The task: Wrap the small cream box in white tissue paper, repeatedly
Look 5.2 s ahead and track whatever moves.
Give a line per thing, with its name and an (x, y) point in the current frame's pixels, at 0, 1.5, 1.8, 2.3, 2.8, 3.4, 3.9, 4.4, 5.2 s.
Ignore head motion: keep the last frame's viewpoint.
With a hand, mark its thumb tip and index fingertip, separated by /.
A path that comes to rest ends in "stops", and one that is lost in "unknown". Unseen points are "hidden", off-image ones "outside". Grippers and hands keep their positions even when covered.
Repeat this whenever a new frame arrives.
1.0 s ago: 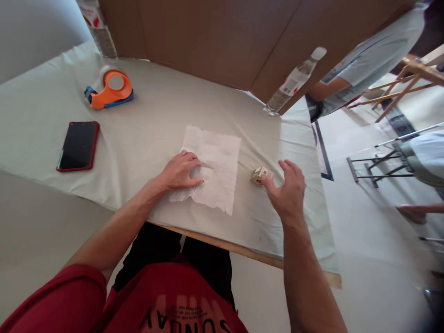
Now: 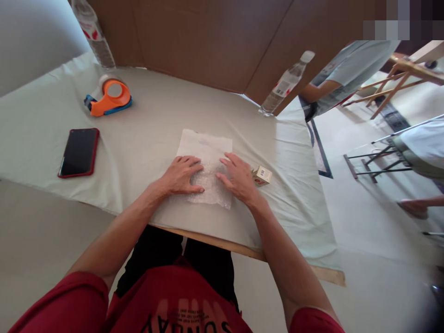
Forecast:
small cream box: (262, 176) (204, 169) (205, 170) (205, 170) (207, 168) (205, 173) (201, 175) hidden hidden
white tissue paper sheet: (204, 167) (202, 168) (202, 168) (203, 165) (208, 155) (208, 160) (205, 160) (200, 158) (204, 156)
left hand: (202, 189)/(203, 170) (185, 174)/(197, 161) (185, 174)/(196, 161) (196, 175)/(198, 158) (202, 168)/(197, 169) (203, 169)/(198, 170) (198, 168)/(195, 167) (179, 167)/(173, 158) (191, 167)/(184, 167)
right hand: (219, 173)/(219, 160) (206, 178)/(203, 159) (212, 178)/(210, 157) (213, 187)/(209, 188) (213, 170)/(213, 172) (212, 170)/(214, 172) (204, 176)/(202, 174) (199, 178)/(198, 174) (198, 176)/(197, 174)

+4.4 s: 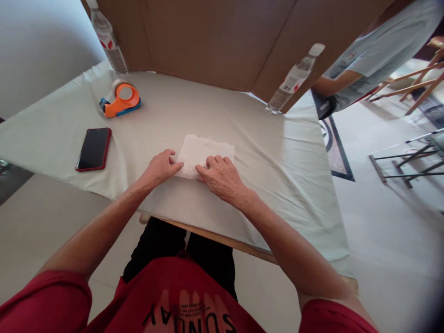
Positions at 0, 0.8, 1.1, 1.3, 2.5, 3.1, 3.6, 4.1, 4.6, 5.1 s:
white tissue paper sheet: (204, 156) (208, 153) (210, 153) (212, 152) (218, 162) (219, 162) (220, 163) (219, 161) (214, 156) (211, 156)
left hand: (183, 164)/(178, 156) (194, 163)/(187, 164) (198, 160)/(191, 161) (203, 163)/(196, 164) (205, 174)/(210, 172) (206, 174)/(209, 176) (206, 175)/(209, 176) (207, 176)/(208, 179) (206, 175)/(214, 174) (204, 169)/(202, 167)
right hand: (202, 174)/(201, 171) (201, 172)/(200, 171) (200, 175)/(202, 164) (202, 178)/(204, 165) (223, 170)/(232, 160) (219, 165)/(232, 151) (219, 167)/(235, 153) (219, 162)/(233, 149) (218, 161)/(230, 149) (208, 175)/(215, 148)

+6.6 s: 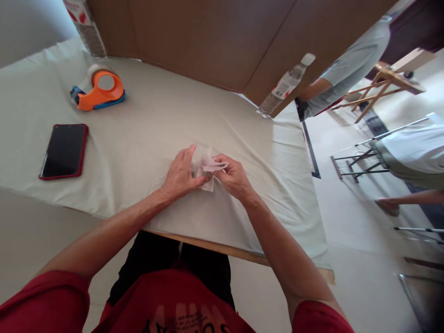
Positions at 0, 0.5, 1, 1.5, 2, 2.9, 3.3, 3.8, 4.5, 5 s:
small cream box: (206, 181) (205, 178) (203, 174) (202, 170) (199, 175) (200, 174) stops
white tissue paper sheet: (207, 170) (208, 180) (206, 174) (202, 167) (200, 169) (200, 170) (201, 172) (202, 173) stops
left hand: (206, 177)/(198, 147) (202, 177)/(198, 173) (196, 178)/(202, 168) (201, 169)/(202, 154) (201, 172)/(197, 148) (202, 173)/(198, 147) (203, 171)/(200, 148) (199, 168)/(197, 148) (200, 172)/(202, 167) (203, 174)/(202, 168)
right hand: (208, 167)/(208, 167) (211, 182)/(203, 176) (208, 179)/(203, 170) (205, 161)/(205, 166) (204, 167)/(205, 157) (208, 160)/(206, 161) (208, 161)/(206, 163) (204, 165)/(202, 159) (203, 157)/(202, 162) (205, 161)/(203, 167)

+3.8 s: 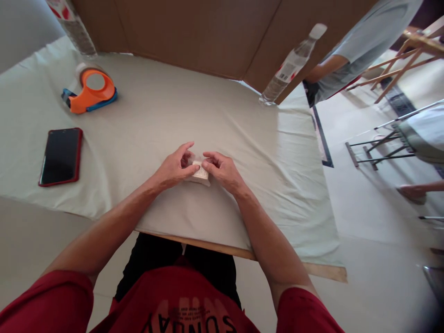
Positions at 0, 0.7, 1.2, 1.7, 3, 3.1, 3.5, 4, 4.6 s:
left hand: (197, 166)/(194, 145) (198, 170)/(200, 165) (201, 172)/(200, 166) (203, 172)/(196, 169) (197, 172)/(197, 169) (195, 170)/(197, 165) (190, 165)/(194, 158) (195, 173)/(196, 146) (198, 175)/(200, 145)
right hand: (202, 163)/(200, 156) (200, 154)/(200, 159) (202, 158)/(200, 165) (205, 176)/(197, 164) (201, 181)/(204, 159) (203, 181)/(209, 153) (203, 180)/(208, 153) (206, 178)/(206, 158) (205, 163)/(205, 170)

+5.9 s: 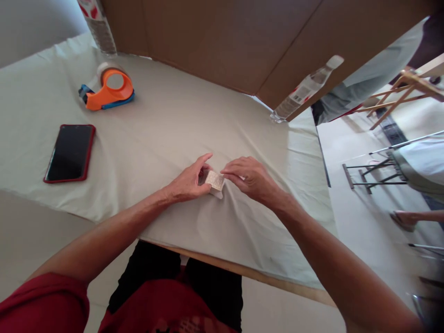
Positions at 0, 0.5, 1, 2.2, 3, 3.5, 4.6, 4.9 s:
small cream box: (215, 182) (215, 179) (214, 180) (216, 184) (216, 186) (207, 205) (208, 194) (214, 191)
white tissue paper sheet: (215, 183) (216, 181) (214, 182) (216, 184) (216, 179) (214, 185) (217, 179) (218, 172)
left hand: (211, 187)/(215, 154) (212, 183)/(214, 154) (211, 186)/(215, 154) (208, 187)/(217, 157) (212, 190)/(214, 154) (214, 170)/(209, 173) (211, 180)/(201, 175) (194, 159)/(190, 159)
right hand: (224, 172)/(221, 176) (219, 169)/(218, 172) (222, 174)/(219, 178) (223, 167)/(221, 170) (225, 162)/(226, 168) (233, 145)/(233, 156) (230, 164)/(224, 167) (244, 160)/(241, 165)

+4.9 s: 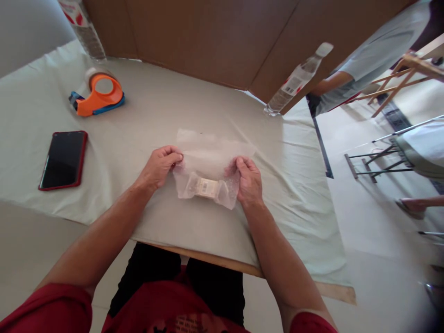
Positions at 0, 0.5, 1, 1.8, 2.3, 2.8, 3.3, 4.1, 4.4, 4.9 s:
small cream box: (207, 189) (206, 183) (206, 183) (264, 184) (265, 184) (265, 184) (265, 184) (265, 185) (214, 183) (205, 181)
white tissue paper sheet: (210, 169) (206, 165) (205, 179) (206, 179) (203, 176) stops
left hand: (185, 158)/(182, 158) (180, 161)/(179, 144) (195, 170)/(200, 160) (203, 198)/(205, 166) (203, 198)/(205, 165) (197, 201)/(198, 165) (181, 203)/(182, 192) (192, 194)/(199, 178) (186, 190)/(194, 166) (186, 192)/(195, 168)
right hand: (235, 156)/(234, 161) (222, 175)/(224, 163) (219, 230)/(215, 231) (258, 188)/(270, 172) (202, 181)/(197, 164) (212, 179)/(218, 164) (211, 178)/(218, 164) (258, 185)/(264, 176) (212, 190)/(214, 173) (199, 188)/(201, 170)

